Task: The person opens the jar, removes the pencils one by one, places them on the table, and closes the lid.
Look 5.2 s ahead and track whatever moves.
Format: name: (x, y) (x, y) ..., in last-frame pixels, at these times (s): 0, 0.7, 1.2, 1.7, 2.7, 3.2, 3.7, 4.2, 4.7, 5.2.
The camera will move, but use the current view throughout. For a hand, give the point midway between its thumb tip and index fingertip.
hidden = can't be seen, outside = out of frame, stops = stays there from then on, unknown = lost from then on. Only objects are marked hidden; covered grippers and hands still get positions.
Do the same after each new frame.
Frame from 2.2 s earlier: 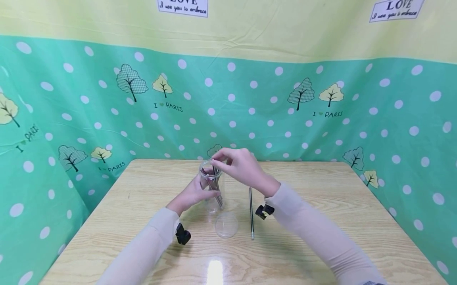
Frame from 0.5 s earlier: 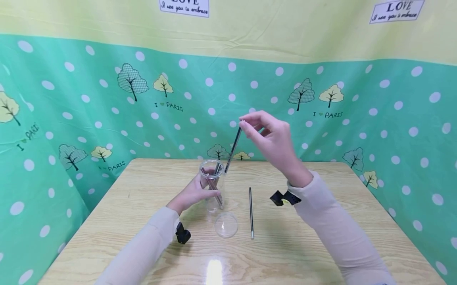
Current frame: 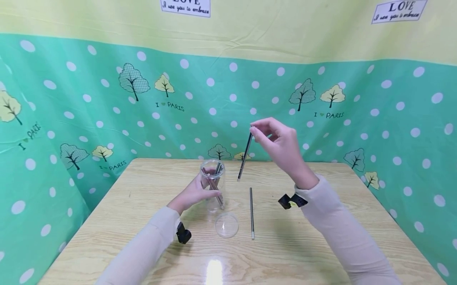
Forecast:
black striped pencil: (245, 156) (255, 179) (260, 201) (259, 210) (255, 213) stops
right hand: (250, 129) (257, 149) (256, 169) (255, 182) (252, 190) (250, 190) (249, 189) (250, 186) (245, 176) (233, 171)

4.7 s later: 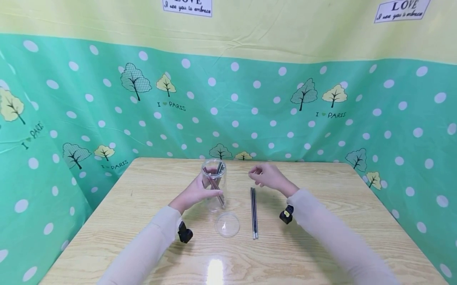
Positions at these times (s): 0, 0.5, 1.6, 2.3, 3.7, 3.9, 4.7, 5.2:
red striped pencil: (214, 186) (214, 186) (214, 186) (215, 187) (220, 166) (222, 162) (232, 148) (243, 155)
right hand: (247, 176) (235, 171) (205, 175) (206, 176) (220, 145) (223, 140) (238, 125) (247, 126)

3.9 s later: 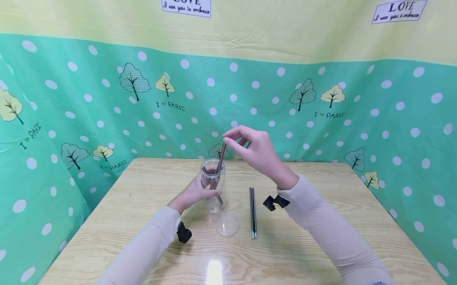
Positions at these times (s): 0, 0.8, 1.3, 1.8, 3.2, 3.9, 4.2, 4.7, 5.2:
red striped pencil: (221, 162) (230, 148) (242, 155) (252, 164) (260, 203) (259, 211) stops
right hand: (222, 140) (237, 125) (245, 125) (252, 132) (258, 172) (256, 183) (255, 186) (254, 188) (253, 189)

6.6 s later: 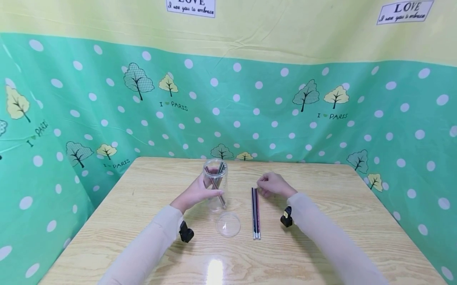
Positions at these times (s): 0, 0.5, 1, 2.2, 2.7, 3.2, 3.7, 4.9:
yellow pencil: hidden hidden hidden hidden hidden (215, 185) (216, 184) (223, 169)
right hand: (256, 185) (251, 176) (242, 169) (218, 170) (219, 174) (217, 176) (218, 171) (228, 147)

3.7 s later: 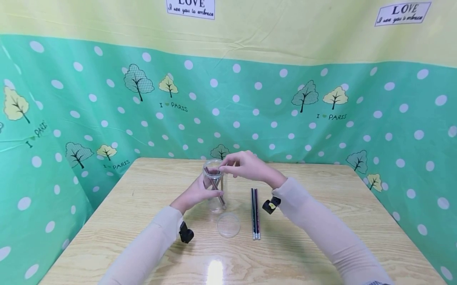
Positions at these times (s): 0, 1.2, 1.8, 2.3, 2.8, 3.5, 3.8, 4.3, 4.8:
yellow pencil: (216, 184) (222, 169) (230, 157) (241, 150) (252, 160) (259, 181) (262, 189) (264, 204) (262, 211)
right hand: (217, 171) (228, 148) (241, 134) (255, 126) (262, 131) (263, 147) (263, 156) (262, 173) (260, 184)

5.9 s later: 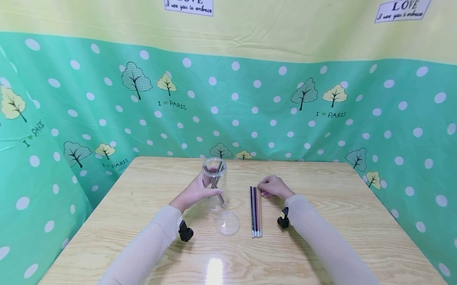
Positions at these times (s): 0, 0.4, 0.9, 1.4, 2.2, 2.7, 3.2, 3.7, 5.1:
right hand: (256, 188) (255, 188) (255, 189) (256, 188) (255, 174) (247, 166) (234, 165) (222, 166) (219, 169)

